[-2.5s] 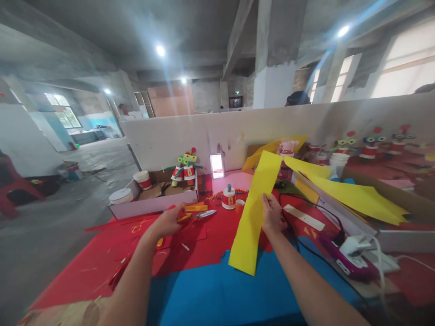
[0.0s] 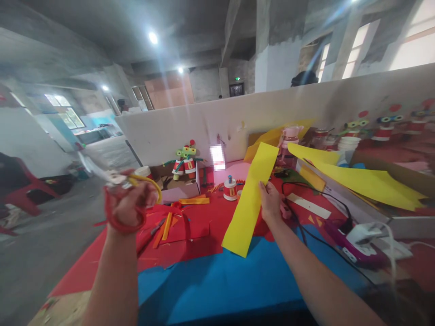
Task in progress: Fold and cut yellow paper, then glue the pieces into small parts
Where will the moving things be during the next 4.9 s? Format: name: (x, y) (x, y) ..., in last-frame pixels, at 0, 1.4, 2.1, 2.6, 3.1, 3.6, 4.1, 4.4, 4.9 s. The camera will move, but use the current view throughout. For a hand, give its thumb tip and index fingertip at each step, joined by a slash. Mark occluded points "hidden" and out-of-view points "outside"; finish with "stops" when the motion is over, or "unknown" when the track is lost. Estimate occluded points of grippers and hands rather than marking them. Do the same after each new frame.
long yellow paper strip: (251, 199) (254, 190) (266, 168) (262, 174) (261, 175) (261, 174) (265, 181) (262, 176) (271, 167)
red and yellow handled scissors: hidden (228, 203) (219, 201) (224, 207) (224, 208) (225, 208) (227, 210) (225, 208) (225, 207)
right hand: (260, 182)/(258, 184) (262, 179)/(259, 177) (263, 178)/(268, 168) (259, 181)/(264, 170) (257, 182)/(263, 171) (257, 182)/(263, 171) (272, 176)/(275, 168) (266, 178)/(272, 167) (262, 179)/(267, 169)

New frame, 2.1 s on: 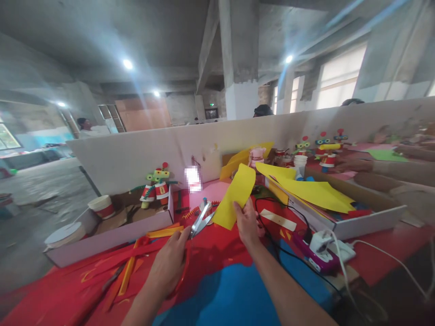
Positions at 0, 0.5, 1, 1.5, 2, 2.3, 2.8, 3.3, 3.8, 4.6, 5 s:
long yellow paper strip: (237, 191) (234, 197) (233, 198) (234, 197) (238, 203) (235, 199) (241, 190) (241, 189) (242, 186) (246, 189) (239, 193)
red and yellow handled scissors: (193, 232) (199, 238) (199, 238) (200, 239) (202, 240) (200, 238) (200, 237) (201, 238) (202, 239) (201, 236) (201, 235)
left hand: (189, 243)/(192, 230) (195, 247)/(197, 233) (198, 247)/(198, 235) (198, 248)/(197, 244) (196, 252)/(199, 245) (194, 251)/(198, 244) (195, 248)/(197, 243) (198, 247)/(199, 242) (198, 249)/(200, 242) (192, 250)/(197, 234) (190, 252)/(198, 231)

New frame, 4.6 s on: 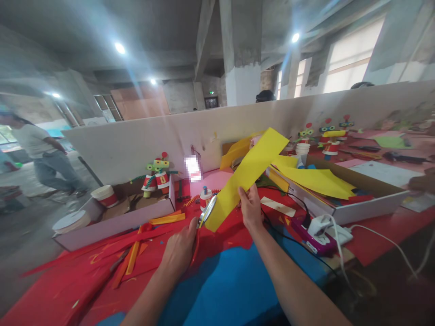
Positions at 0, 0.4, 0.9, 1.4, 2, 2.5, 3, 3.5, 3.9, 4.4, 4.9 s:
long yellow paper strip: (245, 177) (238, 181) (239, 181) (237, 180) (235, 182) (233, 183) (232, 183) (226, 188) (227, 189) (224, 192) (223, 194)
right hand: (239, 188)/(243, 177) (235, 189)/(239, 180) (237, 189)/(240, 180) (232, 191)/(235, 182) (231, 193)/(233, 183) (227, 196)/(227, 190) (229, 194)/(228, 185) (229, 193)/(224, 196) (229, 194)/(226, 198) (226, 196)/(229, 206) (225, 197)/(224, 204)

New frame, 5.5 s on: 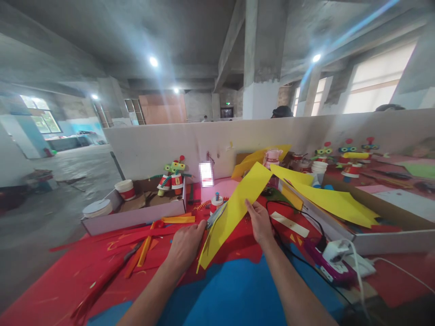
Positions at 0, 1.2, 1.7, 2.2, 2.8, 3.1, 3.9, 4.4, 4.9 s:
long yellow paper strip: (234, 210) (231, 208) (229, 211) (231, 213) (226, 220) (226, 221) (222, 222) stops
right hand: (245, 200)/(239, 201) (237, 205)/(233, 213) (235, 206)/(232, 211) (246, 200)/(239, 204) (240, 203)/(237, 212) (242, 202)/(235, 209) (236, 206)/(238, 218) (240, 203)/(250, 219) (242, 202)/(253, 219)

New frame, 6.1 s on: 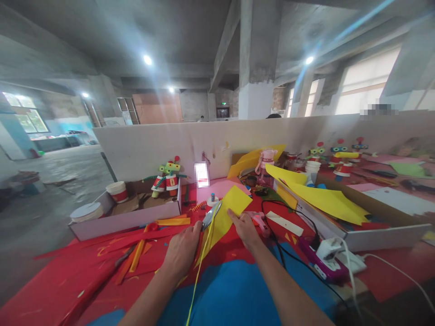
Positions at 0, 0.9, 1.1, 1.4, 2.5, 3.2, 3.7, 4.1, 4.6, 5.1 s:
red and yellow handled scissors: (204, 226) (206, 227) (205, 228) (206, 228) (205, 226) (204, 226) (203, 226) (177, 211) (187, 219) (195, 226)
left hand: (195, 236)/(200, 229) (198, 237)/(203, 230) (198, 237)/(203, 230) (198, 237)/(202, 230) (200, 234)/(202, 230) (201, 234)/(201, 230) (200, 234)/(200, 230) (174, 221)/(175, 211) unknown
right hand: (228, 210)/(242, 224) (232, 207)/(230, 218) (231, 207)/(228, 218) unknown

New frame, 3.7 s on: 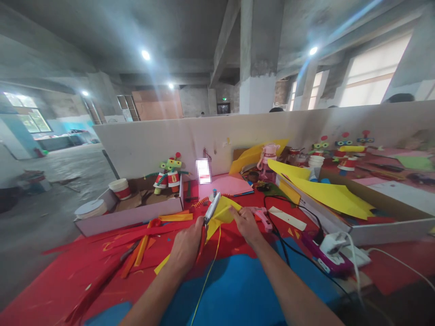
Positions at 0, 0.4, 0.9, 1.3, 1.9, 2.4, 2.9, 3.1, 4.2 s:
long yellow paper strip: (211, 230) (213, 223) (217, 223) (217, 227) (215, 239) (219, 240) (218, 241) (218, 242) (213, 244)
red and yellow handled scissors: (205, 221) (180, 207) (189, 214) (198, 221) (208, 222) (212, 225) (212, 225) (213, 225) (210, 223)
left hand: (202, 229)/(202, 225) (176, 217)/(177, 207) unknown
right hand: (228, 206)/(240, 220) (257, 193)/(253, 192) (258, 193)/(252, 191) (247, 196)/(245, 192) (232, 205)/(233, 200) (233, 204)/(231, 199) (231, 204)/(229, 200) (231, 204)/(230, 198) (229, 206)/(234, 218)

